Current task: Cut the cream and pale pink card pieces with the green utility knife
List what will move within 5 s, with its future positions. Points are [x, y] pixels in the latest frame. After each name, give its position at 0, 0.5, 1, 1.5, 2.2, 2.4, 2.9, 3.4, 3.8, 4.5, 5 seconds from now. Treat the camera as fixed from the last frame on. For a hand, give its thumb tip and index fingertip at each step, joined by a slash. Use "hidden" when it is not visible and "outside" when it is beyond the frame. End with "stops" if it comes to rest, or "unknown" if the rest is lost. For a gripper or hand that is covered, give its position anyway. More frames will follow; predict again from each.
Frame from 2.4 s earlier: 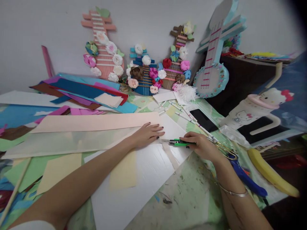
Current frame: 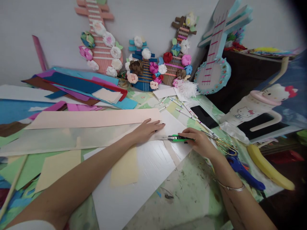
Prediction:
green utility knife: [179, 139] [174, 137] [177, 139] [173, 137] [173, 137] [172, 137] [175, 140] [172, 141] stops
narrow pale pink paper offcut: [172, 153] [172, 153] [172, 153] [167, 154] [165, 154] [161, 154] [161, 155] [158, 154] [154, 153] [153, 152] [151, 151]
right hand: [190, 140]/[176, 135] [184, 139]/[172, 134] [188, 141]/[175, 136] [184, 139]/[170, 134] [182, 138]/[171, 133] [182, 139]/[168, 134] [185, 142]/[173, 137] [183, 143]/[170, 138] [182, 143]/[168, 137] stops

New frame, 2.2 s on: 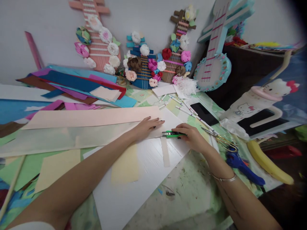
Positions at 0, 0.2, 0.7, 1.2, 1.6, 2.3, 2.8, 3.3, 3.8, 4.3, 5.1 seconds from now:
green utility knife: [174, 134] [172, 135] [175, 138] [172, 138] [171, 138] [171, 139] [171, 140] [168, 140] [165, 139] [167, 141] [182, 134]
pale pink square card: hidden hidden hidden hidden hidden hidden hidden hidden [155, 130] [155, 130] [152, 124]
narrow pale pink paper offcut: [166, 152] [162, 152] [162, 153] [159, 152] [155, 151] [153, 150] [151, 149] stops
left hand: [156, 126]/[165, 123] [155, 126]/[166, 123] [156, 126]/[165, 123] [154, 127]/[165, 123] [154, 126]/[166, 123] [154, 126]/[165, 120] [152, 126]/[164, 120] [152, 126]/[165, 121] [152, 126]/[164, 120] [152, 126]/[165, 120] [146, 117]/[152, 110]
right hand: [183, 136]/[171, 131] [182, 136]/[169, 132] [186, 140]/[173, 134] [184, 140]/[170, 135] [182, 140]/[169, 135] [181, 142]/[168, 136] [182, 143]/[169, 137] [180, 143]/[166, 138] [177, 143]/[163, 137] [178, 144]/[165, 139] [189, 137]/[181, 131]

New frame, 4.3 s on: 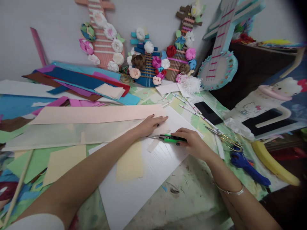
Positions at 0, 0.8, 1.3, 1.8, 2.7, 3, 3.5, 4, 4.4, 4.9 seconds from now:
green utility knife: [172, 139] [188, 132] [192, 128] [192, 127] [192, 125] [195, 126] [205, 133] [192, 124] [200, 126] [196, 130]
pale pink square card: [159, 128] [156, 122] [156, 122] [116, 88] [111, 91] stops
narrow pale pink paper offcut: [153, 146] [153, 146] [153, 146] [153, 146] [153, 146] [162, 139] [173, 152] [174, 156] [175, 153] [177, 155]
left hand: [156, 124]/[169, 118] [150, 115]/[156, 108] [151, 114]/[150, 111] [110, 81]/[107, 81] [138, 109]/[138, 109] [164, 147]/[166, 142] [171, 160]/[176, 158] [184, 178]/[179, 155] [178, 162]/[176, 146] [166, 161]/[175, 140]
right hand: [183, 142]/[169, 137] [194, 136]/[186, 129] [197, 132]/[191, 125] [199, 131]/[192, 125] [198, 130]/[194, 124] [194, 132]/[189, 126] [182, 150]/[175, 152] [193, 129]/[193, 126] [197, 125]/[199, 124] [194, 135]/[193, 134]

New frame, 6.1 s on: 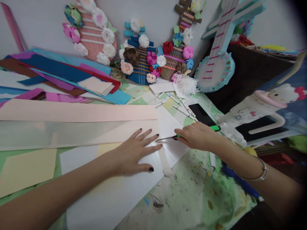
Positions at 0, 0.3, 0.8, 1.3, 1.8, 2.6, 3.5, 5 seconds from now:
green utility knife: [187, 134] [187, 133] [189, 133] [190, 133] [191, 134] [187, 123] [187, 134] [187, 134]
narrow pale pink paper offcut: [165, 162] [165, 162] [165, 162] [165, 162] [165, 162] [165, 162] [162, 137] [157, 140]
right hand: [178, 137]/[182, 136] [179, 136]/[182, 135] [180, 137]/[184, 136] [182, 136]/[185, 135] [183, 137]/[187, 136] [186, 127]/[188, 125] [163, 141]/[162, 142] [156, 137]/[159, 147]

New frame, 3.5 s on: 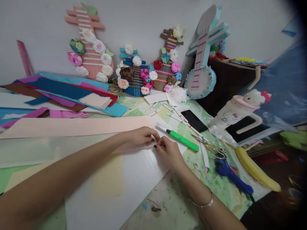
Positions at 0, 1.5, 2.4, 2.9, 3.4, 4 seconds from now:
green utility knife: [181, 139] [181, 139] [181, 139] [174, 135] [174, 134] [181, 126]
long folded pale pink paper sheet: [77, 135] [77, 135] [77, 135] [97, 136] [107, 134] [110, 139]
left hand: [151, 139]/[158, 143] [153, 143]/[152, 146] [154, 145]/[156, 148] [112, 119]/[113, 113] [108, 120]/[108, 117] [100, 144]/[100, 138]
right hand: [158, 147]/[158, 147] [151, 142]/[154, 152] [164, 144]/[163, 150] [179, 136]/[179, 132] [178, 140]/[176, 137] [180, 134]/[182, 130]

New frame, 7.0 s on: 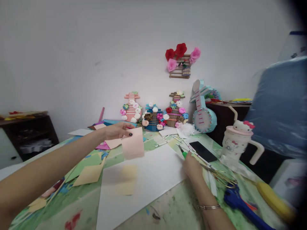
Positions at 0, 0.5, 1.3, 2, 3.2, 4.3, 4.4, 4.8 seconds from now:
green utility knife: [185, 155] [185, 155] [189, 166] stops
stack of pale pink paper squares: [133, 144] [139, 172] [136, 175] [140, 172] [116, 141] [88, 134] [86, 134] [78, 136]
white cutting board: [140, 179] [140, 179] [146, 186] [141, 188] [134, 186] [133, 190] stops
cream paper square: [126, 180] [126, 180] [117, 190] [117, 187] [122, 178] [120, 182] [120, 181] [122, 173]
left hand: [133, 135]/[136, 129] [140, 156]/[140, 154] [131, 162]/[132, 157] [135, 160]/[135, 156] [108, 139]/[110, 138] [86, 131]/[90, 127] unknown
right hand: [188, 160]/[187, 156] [186, 158]/[184, 155] [176, 158]/[179, 163] [156, 169]/[156, 170] [125, 179]/[131, 162] [114, 186]/[114, 171] [113, 188]/[114, 171] [113, 164]/[116, 158]

